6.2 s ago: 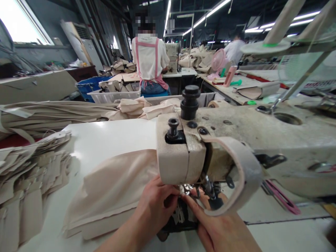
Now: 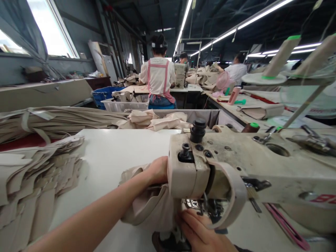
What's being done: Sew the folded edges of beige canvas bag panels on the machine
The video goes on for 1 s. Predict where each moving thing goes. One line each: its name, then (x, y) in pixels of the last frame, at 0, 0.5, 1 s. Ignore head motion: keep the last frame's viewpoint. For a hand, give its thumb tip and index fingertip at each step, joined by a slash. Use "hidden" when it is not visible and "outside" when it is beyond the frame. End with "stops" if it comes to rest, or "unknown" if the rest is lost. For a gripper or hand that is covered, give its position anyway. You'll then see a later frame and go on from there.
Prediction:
beige canvas bag panel: (150, 202) (152, 195) (108, 196)
right hand: (193, 230)/(177, 220) (198, 236)/(179, 221) outside/(171, 224)

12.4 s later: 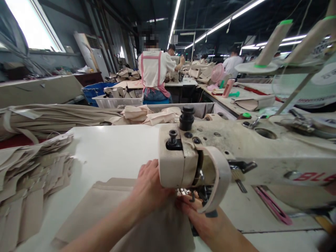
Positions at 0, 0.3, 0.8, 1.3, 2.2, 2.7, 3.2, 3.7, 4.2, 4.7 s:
beige canvas bag panel: (129, 220) (119, 223) (120, 224) (119, 223) (118, 222) (119, 220) (120, 216) (125, 208) (131, 225) (138, 247)
right hand: (187, 206)/(174, 210) (189, 221)/(178, 215) outside/(184, 219) outside/(182, 221) outside/(177, 238) outside outside/(179, 250) (187, 241)/(176, 236) (188, 224)/(175, 205) outside/(177, 250)

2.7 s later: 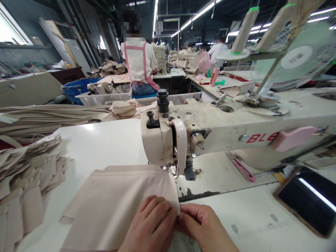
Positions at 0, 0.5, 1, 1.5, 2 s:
beige canvas bag panel: (120, 204) (118, 203) (121, 193) (128, 205) (136, 220)
left hand: (172, 219)/(178, 215) (170, 213)/(175, 213) (160, 174)/(163, 177) unknown
right hand: (170, 217)/(165, 219) (180, 213)/(170, 211) (176, 203)/(168, 203) (177, 193)/(166, 182) (178, 221)/(168, 211)

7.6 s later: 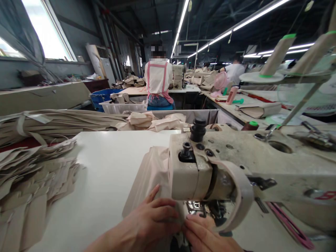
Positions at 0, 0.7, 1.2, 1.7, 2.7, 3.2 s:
beige canvas bag panel: hidden (139, 208) (133, 236) (133, 232) (131, 231) (127, 232)

